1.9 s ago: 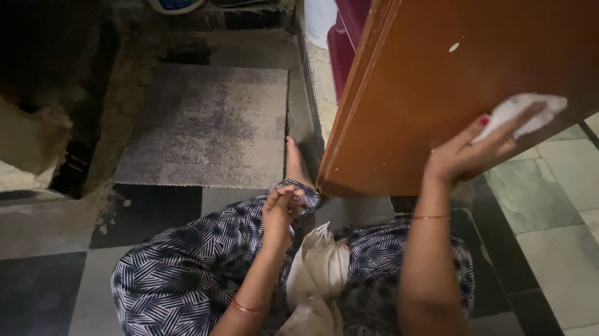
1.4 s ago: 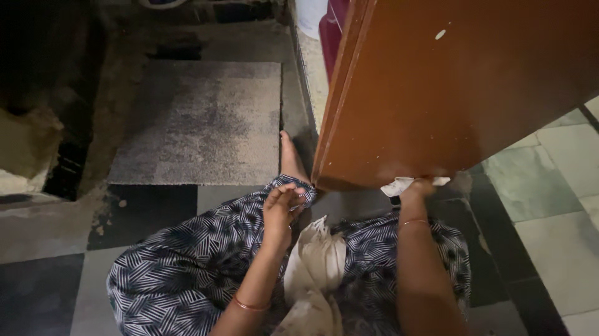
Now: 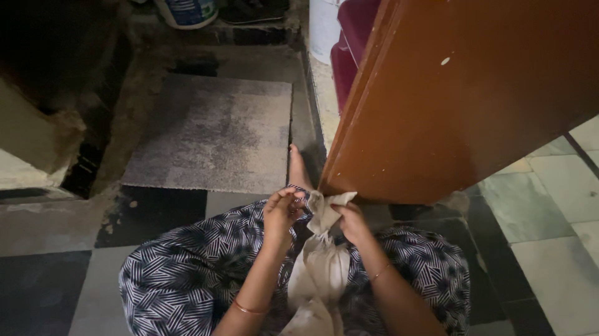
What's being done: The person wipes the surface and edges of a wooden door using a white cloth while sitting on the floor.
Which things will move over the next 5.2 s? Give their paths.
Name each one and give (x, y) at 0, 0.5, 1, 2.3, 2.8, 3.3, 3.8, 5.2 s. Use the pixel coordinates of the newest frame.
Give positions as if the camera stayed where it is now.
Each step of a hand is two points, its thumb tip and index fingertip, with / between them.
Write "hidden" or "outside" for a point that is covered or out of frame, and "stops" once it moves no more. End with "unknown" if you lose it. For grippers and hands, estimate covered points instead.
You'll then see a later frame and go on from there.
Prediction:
white wiping cloth: (327, 209) (354, 188) (394, 98) (334, 212) (385, 131) (345, 162) (345, 191) (589, 101)
right hand: (336, 206)/(332, 200) (371, 188)/(361, 175) (380, 118)/(382, 87) (321, 220)/(315, 206) (378, 164)/(378, 123) (335, 176)/(332, 149) (359, 189)/(365, 170) (540, 109)/(585, 106)

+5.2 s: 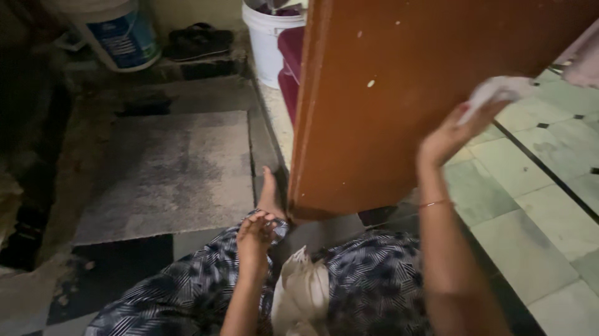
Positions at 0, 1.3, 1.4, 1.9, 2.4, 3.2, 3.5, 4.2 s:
white wiping cloth: (496, 95) (529, 12) (530, 34) (461, 132) (377, 207) (380, 52) (312, 89) (551, 14)
right hand: (461, 107)/(495, 99) outside outside (470, 124)/(476, 129) (399, 193)/(393, 195) (339, 84)/(368, 54) (283, 119)/(282, 87) (523, 44)/(562, 42)

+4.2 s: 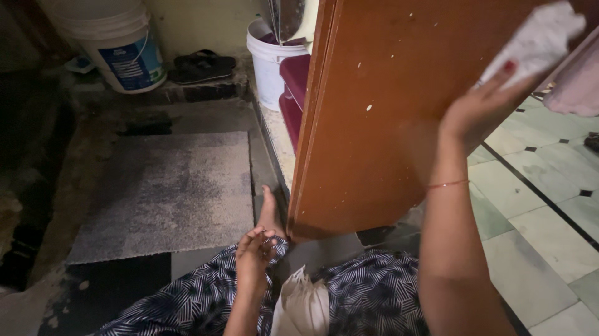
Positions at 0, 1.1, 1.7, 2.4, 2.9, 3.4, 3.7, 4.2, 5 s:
white wiping cloth: (533, 47) (333, 171) (438, 171) (319, 196) (367, 187) (398, 210) (374, 195) (306, 218) (308, 250)
right hand: (509, 73)/(545, 72) (329, 186)/(309, 176) (422, 174)/(448, 166) (314, 214)/(301, 196) (352, 207)/(362, 186) (402, 203)/(412, 201) (356, 209)/(374, 197) (302, 235)/(292, 223) (311, 249)/(312, 244)

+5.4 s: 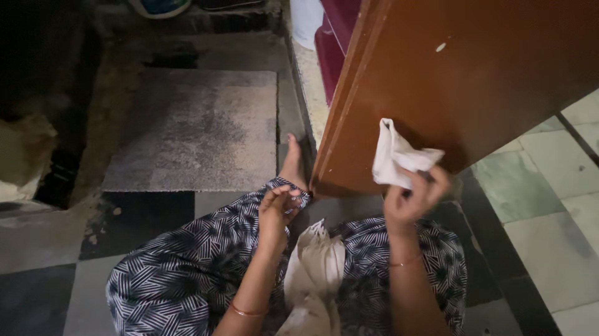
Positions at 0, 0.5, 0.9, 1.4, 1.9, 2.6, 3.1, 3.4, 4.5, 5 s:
white wiping cloth: (401, 158) (351, 185) (360, 208) (430, 165) (402, 182) (449, 178) (478, 137) (435, 171) (468, 174) (569, 92)
brown wooden door: (446, 81) (446, 81) (446, 81) (446, 81) (446, 81) (446, 81) (446, 81) (446, 81) (503, 65) (515, 125)
left hand: (282, 193)/(286, 189) (281, 193)/(285, 190) (278, 192)/(282, 188) (284, 195)/(286, 190) (282, 196)/(285, 191) (280, 194)/(284, 190) (282, 197)/(284, 194) (285, 197)/(288, 194) (337, 200)/(327, 185) (356, 238)/(355, 231)
right hand: (394, 174)/(395, 166) (357, 194)/(355, 185) (360, 206)/(365, 204) (450, 161)/(456, 157) (415, 173)/(418, 173) (463, 175)/(475, 169) (466, 136)/(500, 128) (450, 169)/(461, 169) (491, 178)/(507, 156) (485, 107)/(585, 78)

